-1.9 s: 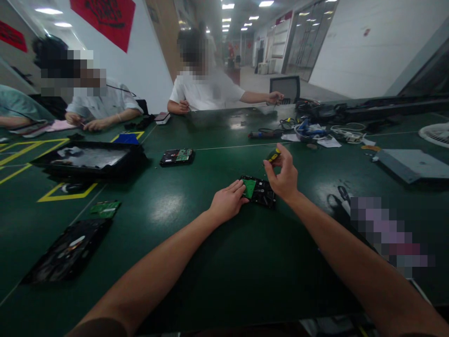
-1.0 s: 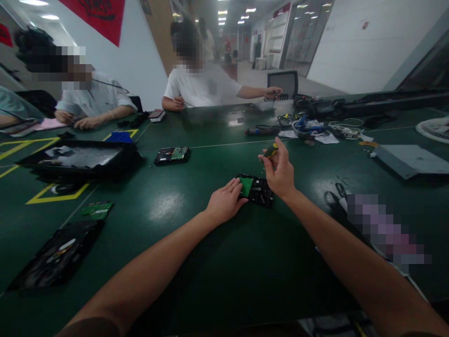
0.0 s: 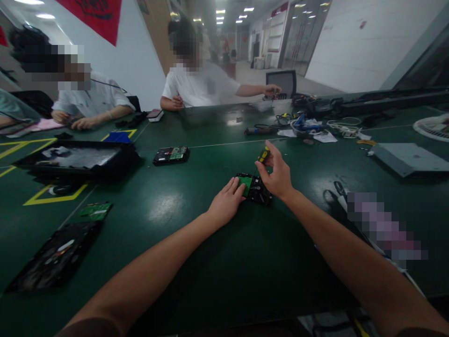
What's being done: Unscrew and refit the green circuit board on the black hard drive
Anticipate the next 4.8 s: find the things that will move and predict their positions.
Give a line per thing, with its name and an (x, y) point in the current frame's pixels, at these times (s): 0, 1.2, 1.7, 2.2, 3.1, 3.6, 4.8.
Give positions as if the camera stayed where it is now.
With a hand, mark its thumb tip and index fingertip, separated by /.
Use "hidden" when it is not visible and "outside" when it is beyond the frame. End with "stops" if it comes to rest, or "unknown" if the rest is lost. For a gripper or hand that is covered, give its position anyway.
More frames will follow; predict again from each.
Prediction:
yellow and black screwdriver: (262, 158) (259, 157) (246, 178) (250, 164) (268, 166) (268, 166) (250, 175)
green circuit board: (244, 185) (244, 186) (243, 186) (244, 185) (245, 186) (243, 184) (229, 179)
left hand: (244, 197)/(245, 184) (244, 196)/(245, 184) (244, 197)/(245, 184) (244, 196)/(245, 185) (244, 200)/(249, 179) (237, 191)/(241, 178) (222, 177)/(222, 174)
right hand: (259, 164)/(267, 141) (258, 165)/(262, 143) (256, 166)/(251, 159) (256, 171)/(251, 160) (263, 168)/(261, 169) (263, 167)/(260, 169) (250, 177)/(248, 176)

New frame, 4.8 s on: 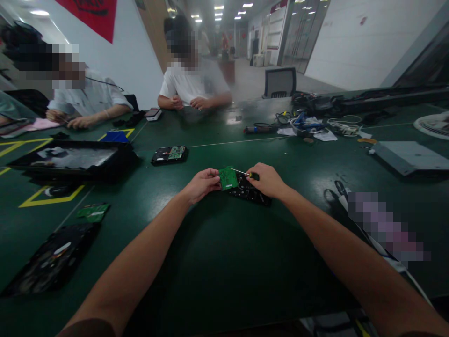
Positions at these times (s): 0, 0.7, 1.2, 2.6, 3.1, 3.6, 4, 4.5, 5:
yellow and black screwdriver: (250, 175) (260, 160) (267, 151) (276, 167) (263, 166) (261, 168) (256, 168) stops
green circuit board: (228, 179) (235, 181) (243, 184) stops
left hand: (221, 178)/(221, 174) (227, 176)/(229, 171) (235, 178)/(238, 175) (240, 197)/(243, 183) stops
right hand: (250, 177)/(247, 176) (255, 165)/(255, 166) (260, 158)/(260, 157) (269, 166)/(268, 165) (259, 169)/(258, 168) (257, 171)/(255, 170) (252, 175)/(253, 175) stops

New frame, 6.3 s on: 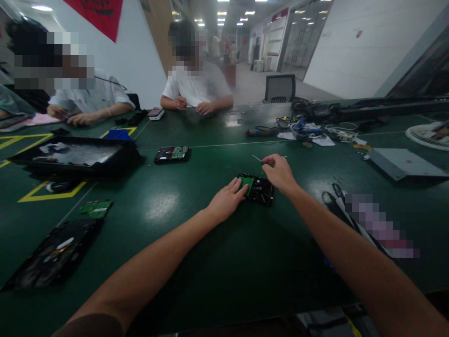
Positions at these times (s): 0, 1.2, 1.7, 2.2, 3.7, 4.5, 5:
yellow and black screwdriver: (267, 163) (278, 162) (274, 163) (273, 164) (268, 165) stops
right hand: (265, 165)/(265, 160) (273, 166)/(290, 148) (270, 170)/(285, 148) (271, 170)/(284, 148) (264, 173)/(277, 152) (262, 173)/(273, 152) (263, 173)/(273, 152)

